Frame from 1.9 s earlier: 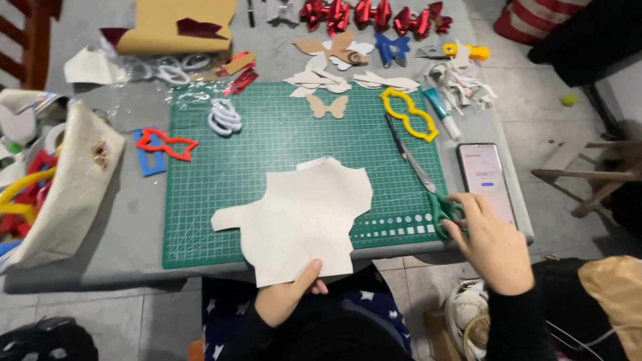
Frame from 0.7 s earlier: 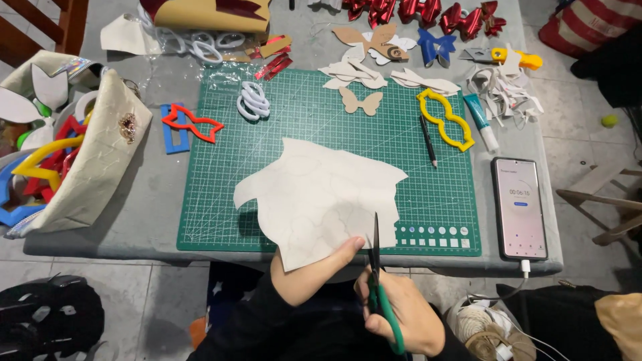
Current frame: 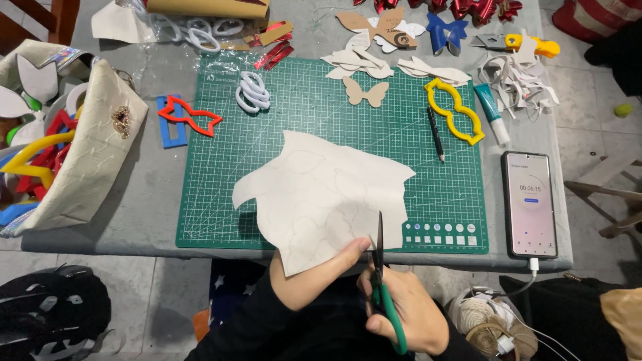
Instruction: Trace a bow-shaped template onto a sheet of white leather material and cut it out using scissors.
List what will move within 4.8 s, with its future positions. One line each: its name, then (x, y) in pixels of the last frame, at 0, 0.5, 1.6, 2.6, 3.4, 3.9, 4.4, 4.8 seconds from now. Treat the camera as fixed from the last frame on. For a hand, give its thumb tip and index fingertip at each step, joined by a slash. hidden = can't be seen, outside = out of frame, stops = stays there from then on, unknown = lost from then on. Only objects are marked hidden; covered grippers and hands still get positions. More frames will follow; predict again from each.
white leather sheet with traced outlines: (326, 199) (326, 201) (332, 203) (320, 213) (315, 220) stops
green-handled scissors: (379, 276) (380, 276) (384, 277) (385, 275) (386, 270) (389, 271) (393, 272) (394, 275)
left hand: (364, 241)/(362, 225) (363, 243)/(358, 225) (356, 237)/(345, 211) (360, 242)/(349, 235) (366, 244)/(356, 295) (361, 245)/(358, 261) (363, 251)/(356, 233) (361, 255)/(354, 226)
right hand: (370, 321)/(371, 300) (371, 321)/(374, 305) (374, 321)/(374, 308) (379, 315)/(362, 302) (381, 309)/(361, 302) (383, 311)/(372, 305) (391, 312)/(375, 306) (393, 321)/(380, 313)

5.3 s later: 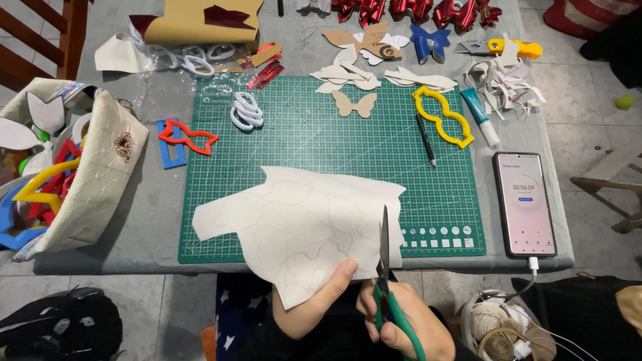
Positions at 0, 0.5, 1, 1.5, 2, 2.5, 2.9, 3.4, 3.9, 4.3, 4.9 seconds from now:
white leather sheet with traced outlines: (309, 229) (312, 229) (311, 228) (309, 230) (311, 231) (313, 238) (314, 240) (317, 240) (319, 240) (332, 238) (327, 233)
green-handled scissors: (383, 280) (385, 281) (386, 285) (387, 289) (386, 292) (387, 299) (390, 300) (392, 299) (392, 299) (395, 299) (380, 293)
left hand: (349, 263)/(343, 242) (345, 267)/(339, 243) (343, 274)/(339, 246) (341, 281)/(348, 259) (341, 285)/(351, 266) (341, 295)/(352, 273) (340, 296)/(349, 267) (339, 297)/(349, 257) (341, 301)/(352, 264) (305, 271)/(326, 220) (330, 264)/(325, 221)
right hand: (385, 328)/(374, 317) (391, 334)/(385, 326) (394, 334)/(385, 326) (402, 342)/(396, 331) (404, 342)/(396, 329) (415, 352)/(402, 335) (413, 351)/(410, 332) (414, 349)/(419, 330) (416, 352)/(421, 329) (415, 349)/(420, 329) (402, 338)/(379, 335)

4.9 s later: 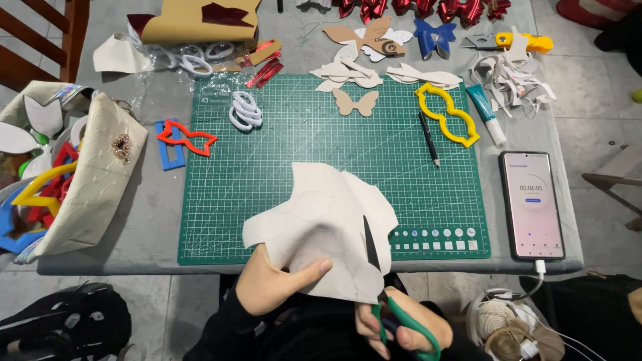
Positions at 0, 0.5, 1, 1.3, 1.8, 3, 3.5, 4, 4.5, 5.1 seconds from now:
white leather sheet with traced outlines: (326, 229) (312, 237) (310, 239) (311, 238) (313, 239) (333, 235) stops
green-handled scissors: (380, 289) (373, 288) (372, 291) (373, 290) (374, 289) (383, 290) (384, 288) (380, 285) (376, 273) (377, 277)
left hand: (329, 260)/(324, 216) (321, 274)/(314, 232) (319, 272)/(309, 235) (321, 273)/(314, 240) (322, 276)/(313, 239) (332, 248)/(322, 227) (334, 250)/(314, 217) (333, 262)/(317, 230) (332, 254)/(308, 224) (330, 256)/(309, 224)
right hand: (401, 335)/(380, 332) (378, 336)/(366, 329) (378, 337)/(367, 329) (374, 333)/(370, 331) (376, 337)/(374, 332) (384, 330)/(375, 327) (388, 330)/(368, 321) (388, 330)/(366, 321) (373, 309)/(347, 320) (377, 312)/(359, 322)

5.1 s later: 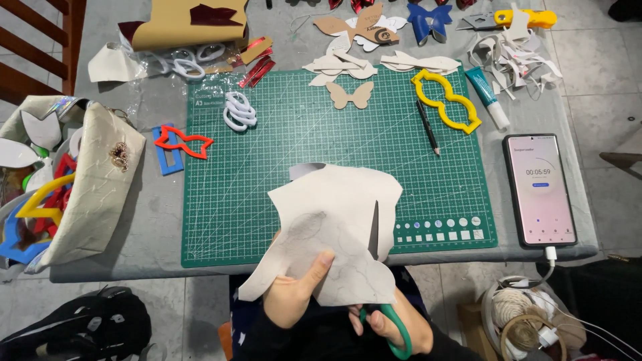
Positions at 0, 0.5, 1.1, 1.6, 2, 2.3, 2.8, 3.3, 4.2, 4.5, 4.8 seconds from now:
white leather sheet with traced outlines: (331, 233) (334, 236) (335, 237) (338, 240) (336, 240) (335, 242) (330, 248) (329, 249) stops
green-handled scissors: (374, 273) (377, 267) (379, 267) (381, 268) (379, 272) (377, 275) (376, 281) (373, 283) (374, 285) (377, 286) (379, 288)
left hand: (327, 253)/(306, 222) (333, 257)/(308, 235) (331, 259)/(314, 237) (329, 262)/(320, 243) (325, 261)/(320, 234) (324, 263)/(321, 234) (320, 263)/(322, 233) (323, 264)/(326, 237) (321, 267)/(322, 226) (321, 270)/(317, 221) (320, 272)/(317, 221)
right hand: (374, 309)/(359, 318) (372, 306)/(355, 331) (373, 308)/(358, 319) (383, 306)/(342, 309) (387, 311)/(363, 327) (381, 312)/(368, 339) (379, 321)/(375, 339) (378, 322)/(372, 335) (381, 332)/(378, 325) (379, 330)/(385, 324) (382, 332)/(392, 326)

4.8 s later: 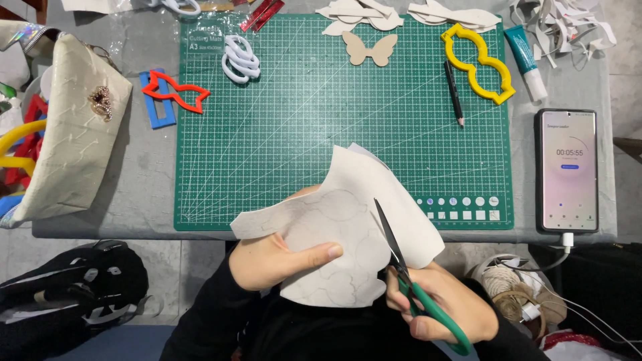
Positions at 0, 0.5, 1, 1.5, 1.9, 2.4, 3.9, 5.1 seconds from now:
white leather sheet with traced outlines: (344, 227) (350, 229) (349, 226) (349, 227) (351, 228) (353, 231) (349, 241) (348, 207)
green-handled scissors: (402, 271) (403, 276) (395, 274) (397, 277) (402, 281) (406, 284) (396, 270) (393, 258)
left hand: (337, 248)/(334, 189) (342, 250)/(345, 190) (337, 245)/(349, 184) (336, 247)/(350, 184) (336, 249)/(350, 186) (337, 253)/(353, 190) (350, 259)/(347, 196) (341, 236)/(369, 144)
right hand: (407, 322)/(411, 310) (420, 323)/(406, 311) (407, 328)/(394, 313) (406, 331)/(402, 315) (415, 337)/(412, 316) (412, 338)/(422, 320) (391, 318)/(383, 318) (410, 318)/(404, 298)

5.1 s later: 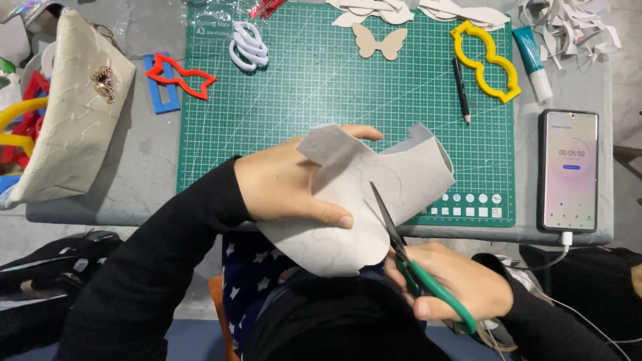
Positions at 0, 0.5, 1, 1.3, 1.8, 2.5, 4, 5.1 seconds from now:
white leather sheet with traced outlines: (356, 198) (353, 193) (352, 189) (353, 189) (361, 175) (385, 164) (354, 205) (357, 208)
green-handled scissors: (399, 250) (399, 248) (401, 247) (402, 248) (408, 240) (366, 232) (373, 251) (358, 255)
left hand: (350, 226)/(379, 136) (337, 218)/(372, 133) (337, 215)/(375, 131) (338, 216)/(376, 133) (317, 171)/(369, 100) (344, 205)/(342, 222) (331, 222)/(317, 238) (337, 228)/(304, 245)
right hand: (419, 307)/(408, 290) (417, 298)/(410, 284) (413, 298)/(425, 282) (410, 302)/(429, 282) (411, 296)/(416, 283) (339, 283)/(354, 272) (367, 309)/(388, 290) (357, 309)/(357, 297)

